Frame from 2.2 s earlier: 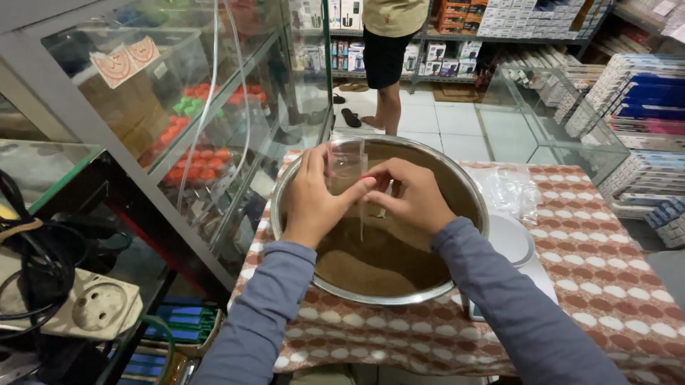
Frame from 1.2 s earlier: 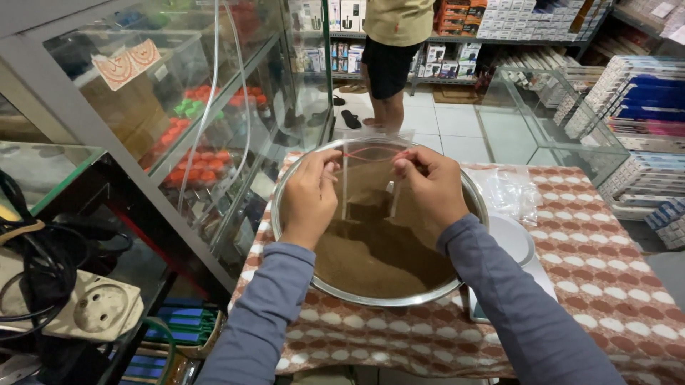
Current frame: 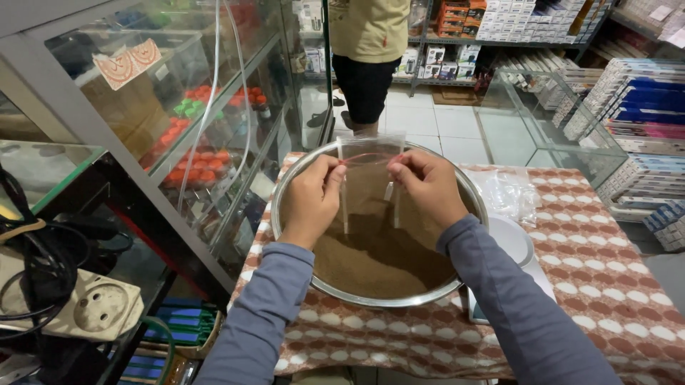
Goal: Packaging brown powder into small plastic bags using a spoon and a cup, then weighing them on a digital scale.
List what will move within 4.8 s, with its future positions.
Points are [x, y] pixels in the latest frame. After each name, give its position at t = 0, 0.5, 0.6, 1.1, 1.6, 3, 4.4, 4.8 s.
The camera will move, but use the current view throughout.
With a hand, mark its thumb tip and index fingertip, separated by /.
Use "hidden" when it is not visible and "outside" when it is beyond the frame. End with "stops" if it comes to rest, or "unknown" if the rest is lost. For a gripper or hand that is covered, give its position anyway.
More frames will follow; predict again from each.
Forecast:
small clear zip bag with red seal line: [370, 182] [379, 169] [384, 164] [375, 163] [367, 165] [360, 186] [331, 194] [343, 201]
left hand: [340, 168]/[341, 173] [347, 170]/[349, 166] [356, 180]/[356, 179] [345, 188]/[342, 182] [337, 178]/[327, 170] [375, 207]/[351, 142] [354, 198]/[338, 152] [364, 213]/[349, 162]
right hand: [391, 162]/[390, 169] [405, 153]/[401, 158] [411, 148]/[404, 156] [406, 150]/[401, 158] [405, 157]/[400, 162] [372, 189]/[368, 176] [401, 178]/[403, 182] [397, 183]/[396, 190]

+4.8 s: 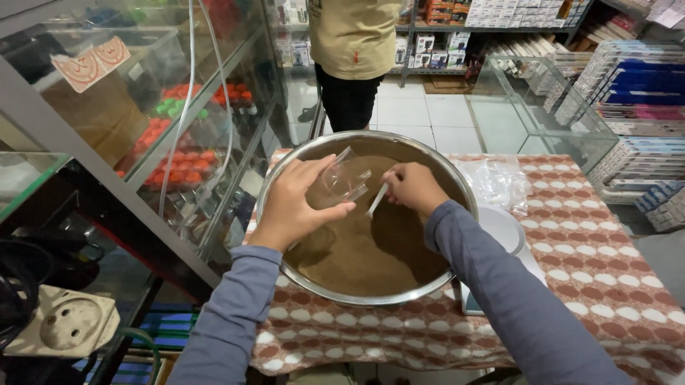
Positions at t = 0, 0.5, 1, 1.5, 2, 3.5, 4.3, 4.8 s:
white plastic spoon: [379, 197] [405, 164] [386, 169] [381, 162] [376, 213] [374, 170] [369, 214] [391, 192]
left hand: [351, 208]/[333, 156] [354, 212]/[337, 173] [358, 216]/[339, 177] [355, 210]/[337, 175] [354, 212]/[337, 178] [358, 220]/[344, 183] stops
right hand: [386, 175]/[385, 182] [443, 139]/[430, 148] [414, 142]/[404, 151] [424, 131]/[409, 145] [381, 187]/[379, 195] [405, 141]/[392, 156] [378, 189]/[373, 198] [412, 159]/[407, 169]

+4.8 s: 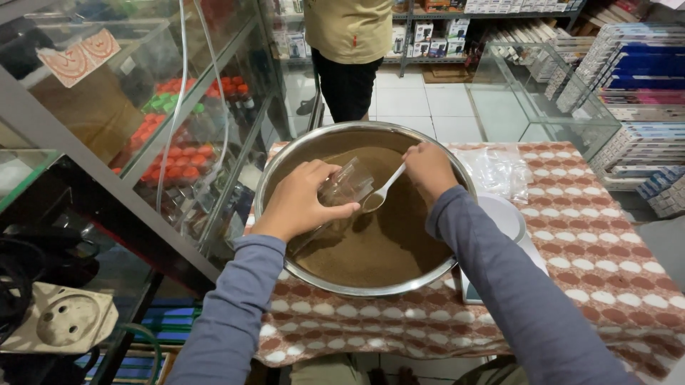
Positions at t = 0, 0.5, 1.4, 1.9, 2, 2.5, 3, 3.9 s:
white plastic spoon: [390, 183] [411, 153] [406, 147] [378, 204] [385, 197] [406, 165] [378, 164] [384, 180]
left hand: [354, 210]/[338, 175] [355, 212]/[339, 176] [354, 208]/[336, 177] [354, 208]/[336, 178] [354, 208]/[336, 178] [354, 210]/[337, 177] [356, 211]/[339, 177] [352, 194]/[335, 167]
right hand: [410, 149]/[405, 160] [456, 125]/[446, 138] [448, 123]/[437, 126] [384, 178]/[382, 188] [395, 167]/[392, 177] [442, 130]/[431, 142] [406, 139]/[392, 148] [395, 149]/[391, 158]

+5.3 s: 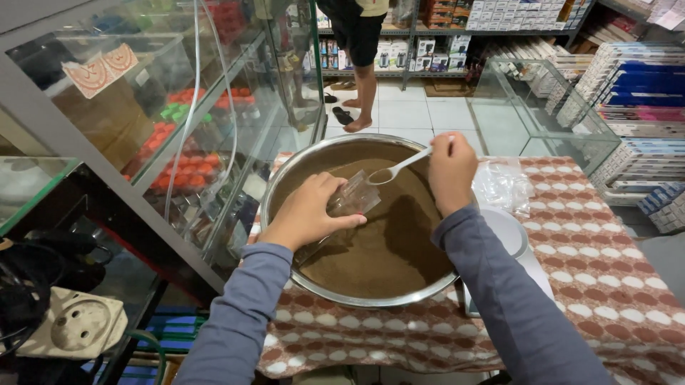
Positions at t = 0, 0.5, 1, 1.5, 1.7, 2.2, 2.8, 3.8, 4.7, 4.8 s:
small clear zip bag with red seal line: [342, 205] [341, 208] [340, 204] [340, 203] [341, 204] [344, 206] [343, 207] [367, 176] [373, 159] [376, 157]
white plastic spoon: [405, 164] [386, 163] [385, 214] [397, 197] [407, 181] [407, 165] [388, 167] [387, 200] stops
left hand: [362, 223]/[344, 187] [359, 218]/[342, 187] [356, 216]/[342, 188] [355, 212]/[343, 191] [357, 219]/[344, 191] [359, 223]/[344, 190] [359, 221]/[343, 191] [351, 151]/[346, 144] [337, 175]/[337, 183] [342, 178]/[342, 181]
right hand: [443, 139]/[433, 146] [425, 134]/[413, 146] [388, 188]/[386, 193] [417, 165]/[409, 176] [437, 150]/[429, 162] [447, 142]/[434, 151] [429, 132]/[413, 147] [378, 164]/[383, 162] [391, 154]/[388, 159] [393, 152]/[391, 158]

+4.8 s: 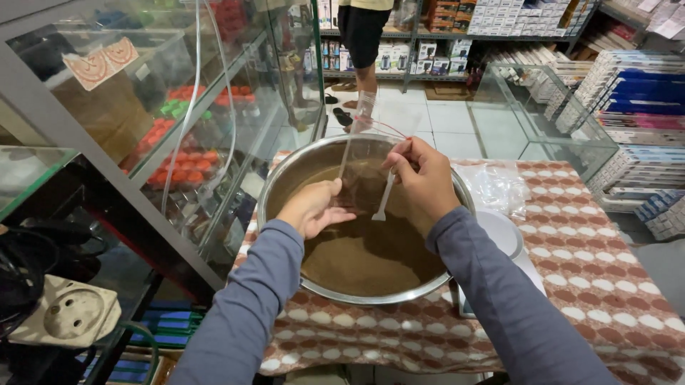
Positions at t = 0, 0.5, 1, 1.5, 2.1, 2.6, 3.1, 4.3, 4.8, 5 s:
small clear zip bag with red seal line: [375, 158] [375, 154] [371, 159] [365, 166] [342, 183] [332, 171] [345, 188] [351, 194] stops
white plastic spoon: [385, 197] [385, 197] [385, 197] [385, 197] [385, 197] [390, 199] [398, 193] [414, 149] [385, 210] [398, 196]
left hand: [340, 178]/[340, 182] [345, 189]/[338, 177] [331, 160]/[331, 183] [319, 167]/[315, 162] [373, 171]/[323, 123] [362, 176]/[330, 133] [364, 202]/[345, 169] [364, 213]/[343, 183] stops
right hand: [391, 153]/[390, 159] [391, 151]/[393, 157] [391, 155]/[389, 160] [388, 157]/[388, 162] [362, 185]/[367, 169] [393, 183]/[396, 182] [411, 177]/[411, 181] [455, 131]/[444, 138] [391, 195]/[390, 199] [414, 177]/[412, 180]

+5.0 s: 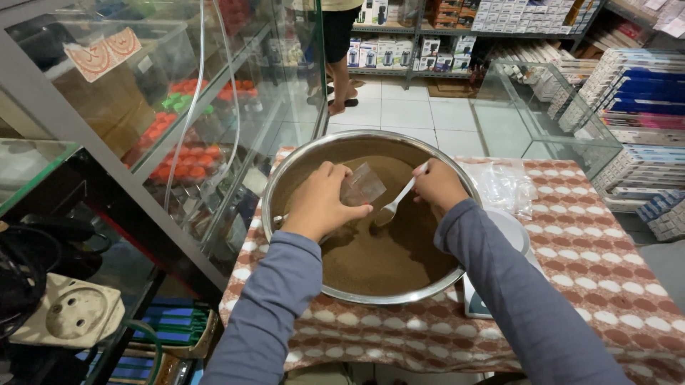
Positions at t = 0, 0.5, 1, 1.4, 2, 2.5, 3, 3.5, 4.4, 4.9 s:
white plastic spoon: [402, 194] [419, 161] [382, 173] [404, 165] [389, 210] [417, 170] [383, 176] [425, 149] [389, 211] [418, 172]
right hand: [418, 174]/[416, 178] [452, 141]/[445, 140] [398, 156]/[394, 158] [432, 139]/[426, 143] [397, 193]/[394, 196] [449, 145]/[443, 146] [399, 155]/[393, 151] [468, 132]/[455, 132] [397, 193]/[395, 195] [449, 149]/[441, 148]

